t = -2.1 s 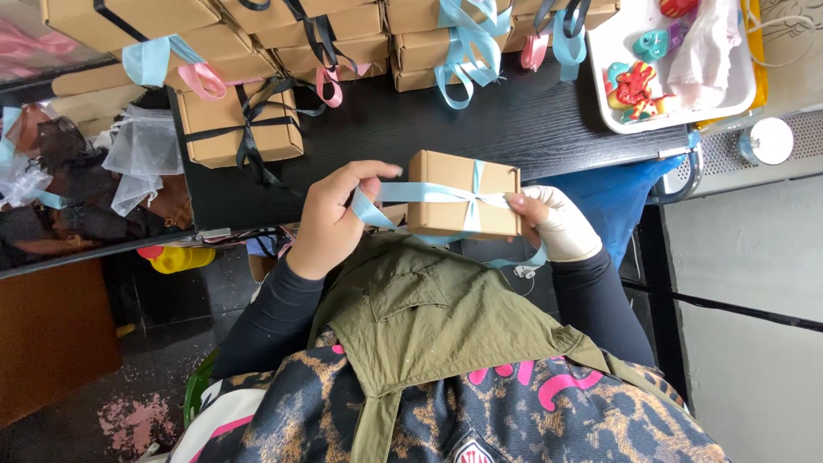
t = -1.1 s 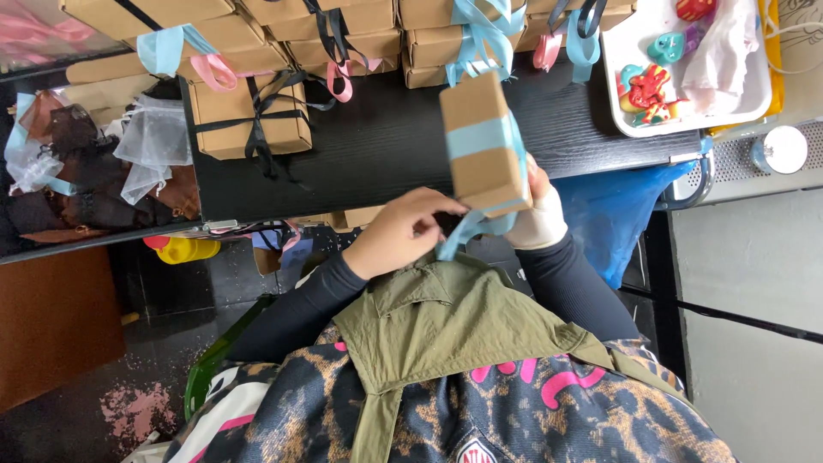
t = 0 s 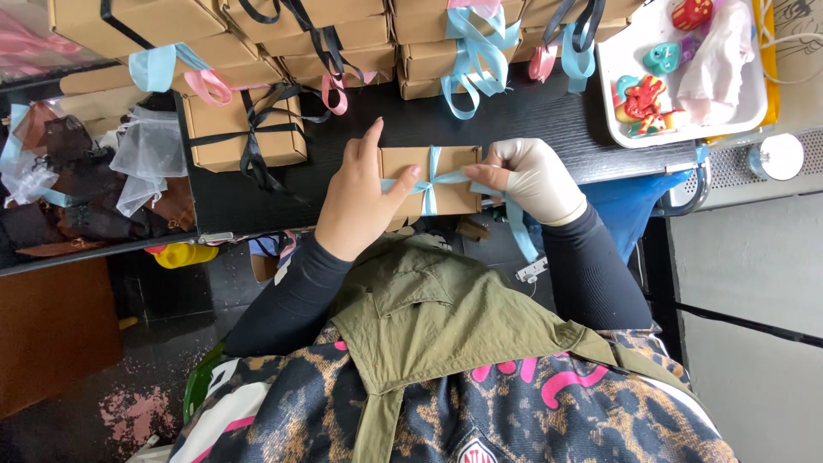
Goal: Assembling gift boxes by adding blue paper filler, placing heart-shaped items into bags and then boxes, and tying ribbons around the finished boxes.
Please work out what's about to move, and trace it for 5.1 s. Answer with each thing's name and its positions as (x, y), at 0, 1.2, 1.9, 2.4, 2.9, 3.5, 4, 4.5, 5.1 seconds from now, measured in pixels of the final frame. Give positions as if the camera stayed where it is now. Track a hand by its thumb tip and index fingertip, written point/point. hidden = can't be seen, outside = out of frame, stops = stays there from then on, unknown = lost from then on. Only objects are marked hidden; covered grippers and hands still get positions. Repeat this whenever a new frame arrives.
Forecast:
light blue satin ribbon: (431, 184) (411, 167) (432, 166) (434, 169) (444, 153) (449, 151) (439, 154) (438, 170) (431, 190)
left hand: (416, 171)/(377, 118) (329, 142)/(324, 150) (429, 180)/(419, 174) (435, 185)/(423, 176) (437, 171)/(434, 158) (444, 166)/(439, 141) (438, 163)/(434, 139) (429, 149)/(426, 128) (426, 228)/(471, 154)
right hand: (469, 175)/(493, 189) (476, 154)/(480, 176) (477, 158)/(464, 175) (480, 181)/(489, 198) (510, 127)/(536, 127) (450, 201)/(452, 174) (446, 195)/(446, 180) (524, 298)/(530, 285) (443, 194)/(465, 148)

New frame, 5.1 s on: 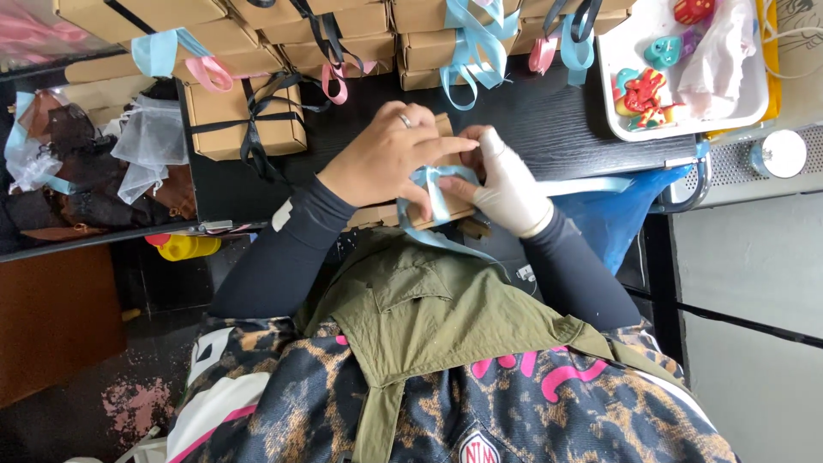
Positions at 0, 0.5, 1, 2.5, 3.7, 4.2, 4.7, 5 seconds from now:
light blue satin ribbon: (432, 180) (429, 173) (427, 175) (414, 163) stops
left hand: (427, 218)/(472, 143) (409, 188)/(380, 171) (387, 174)/(369, 186) (395, 169)/(375, 164) (381, 182)/(367, 179) (363, 196)/(366, 208) (411, 180)/(429, 140) (418, 166)/(425, 128)
right hand: (444, 184)/(465, 138) (439, 193)/(464, 151) (453, 178)/(455, 152) (457, 188)/(423, 163) (459, 183)/(426, 165) (460, 184)/(426, 165) (453, 180)/(428, 167) (452, 181)/(425, 165)

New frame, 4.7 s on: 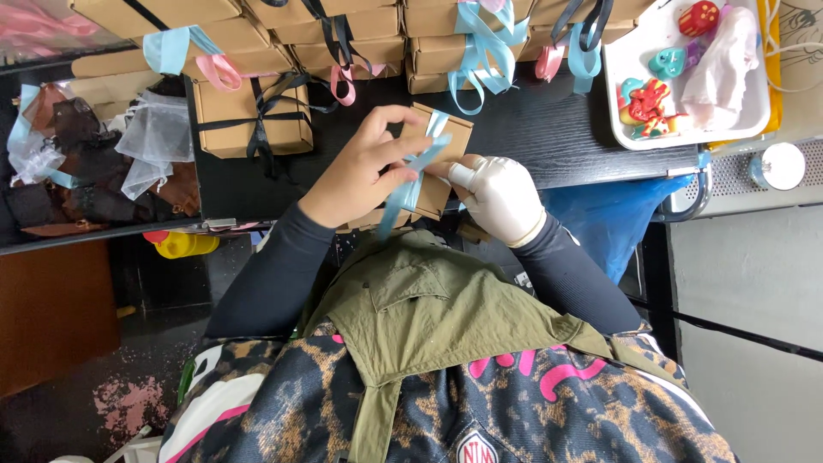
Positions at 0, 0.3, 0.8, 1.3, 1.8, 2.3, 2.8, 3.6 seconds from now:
light blue satin ribbon: (419, 165) (420, 165) (417, 164) (423, 188) (443, 186) (434, 170) (431, 183) (447, 182)
left hand: (414, 179)/(433, 140) (421, 166)/(429, 129) (415, 172)/(420, 134) (432, 174)/(409, 160) (435, 186)/(458, 129) (435, 171)/(442, 151) (426, 173)/(440, 169) (438, 186)/(439, 148)
right hand: (455, 182)/(431, 168) (454, 182)/(428, 166) (452, 181)/(427, 165) (457, 166)/(483, 144) (478, 132)/(473, 152) (431, 214)/(442, 208) (449, 170)/(466, 166) (467, 168)/(472, 171)

